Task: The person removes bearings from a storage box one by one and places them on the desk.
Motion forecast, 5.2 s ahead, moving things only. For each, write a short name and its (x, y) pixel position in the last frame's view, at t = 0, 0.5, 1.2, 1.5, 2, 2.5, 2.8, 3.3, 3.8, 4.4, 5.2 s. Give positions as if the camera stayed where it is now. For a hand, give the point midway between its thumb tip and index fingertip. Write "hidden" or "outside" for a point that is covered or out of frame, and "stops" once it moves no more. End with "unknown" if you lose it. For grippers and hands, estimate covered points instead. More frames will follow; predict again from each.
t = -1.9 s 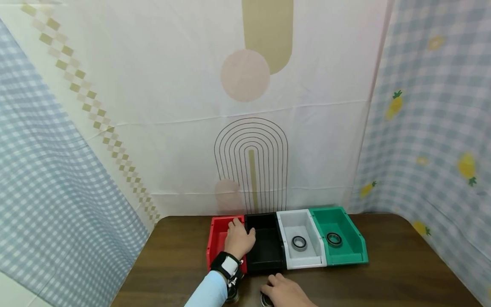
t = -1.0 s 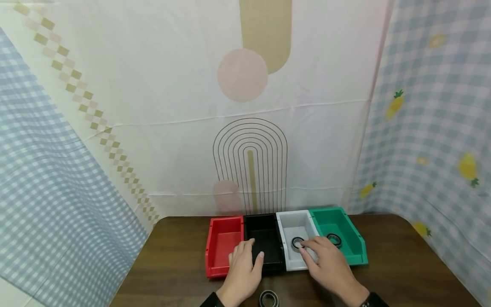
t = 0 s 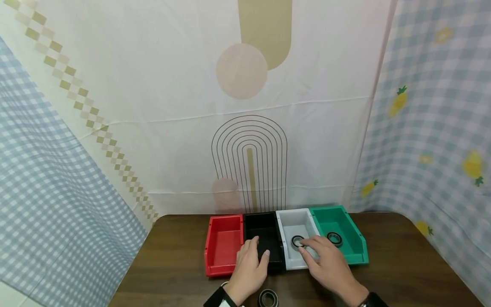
left hand: (267, 243) (277, 240) (281, 223) (282, 225) (281, 224) stops

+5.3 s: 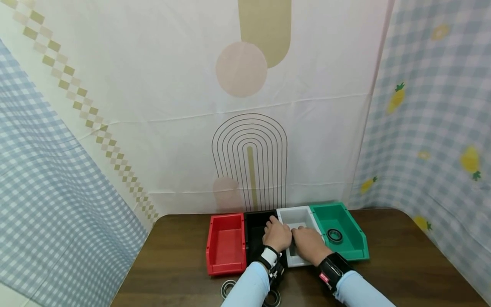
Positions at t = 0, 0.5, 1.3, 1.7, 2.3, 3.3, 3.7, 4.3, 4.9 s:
metal ball bearing with black seal: (294, 240) (293, 240) (292, 242) (296, 238) (306, 256) (312, 272) (316, 286) (312, 288) (312, 288)
right hand: (296, 240) (296, 240) (294, 237) (296, 236) (303, 253) (307, 272) (311, 286) (309, 292) (308, 292)

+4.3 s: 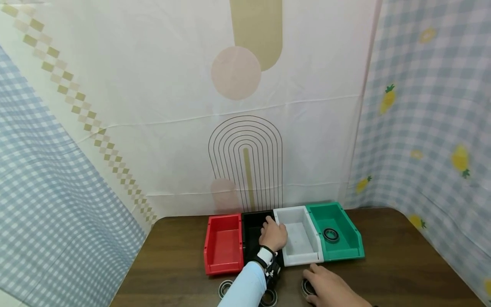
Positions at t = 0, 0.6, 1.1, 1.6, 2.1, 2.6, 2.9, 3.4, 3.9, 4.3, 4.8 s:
left hand: (277, 218) (277, 219) (277, 219) (277, 218) (277, 218) (276, 219) (278, 220) (296, 233) (298, 253) (299, 252) (310, 233)
right hand: (305, 291) (305, 291) (305, 290) (305, 291) (303, 290) (304, 288) (306, 284) (314, 272) (315, 265) (315, 263) (322, 260)

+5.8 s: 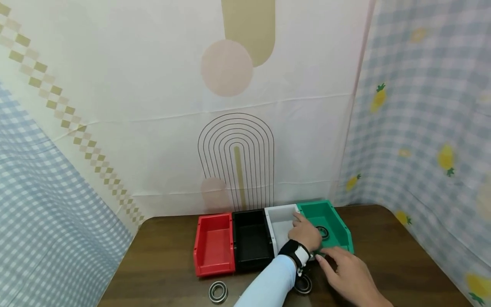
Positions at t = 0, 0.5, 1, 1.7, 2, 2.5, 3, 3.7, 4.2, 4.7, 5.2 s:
right hand: (317, 255) (316, 253) (316, 251) (321, 246) (321, 241) (312, 236) (313, 233) stops

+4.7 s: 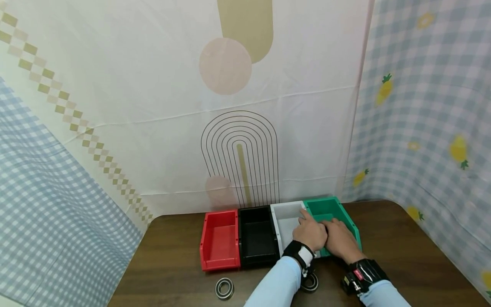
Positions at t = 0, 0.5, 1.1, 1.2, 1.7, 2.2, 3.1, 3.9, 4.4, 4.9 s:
metal ball bearing with black seal: (326, 229) (327, 230) (328, 231) (328, 232) (336, 240) (344, 260) (345, 269) (344, 286) stops
right hand: (319, 228) (320, 228) (321, 228) (321, 228) (328, 236) (334, 255) (334, 266) (336, 290) stops

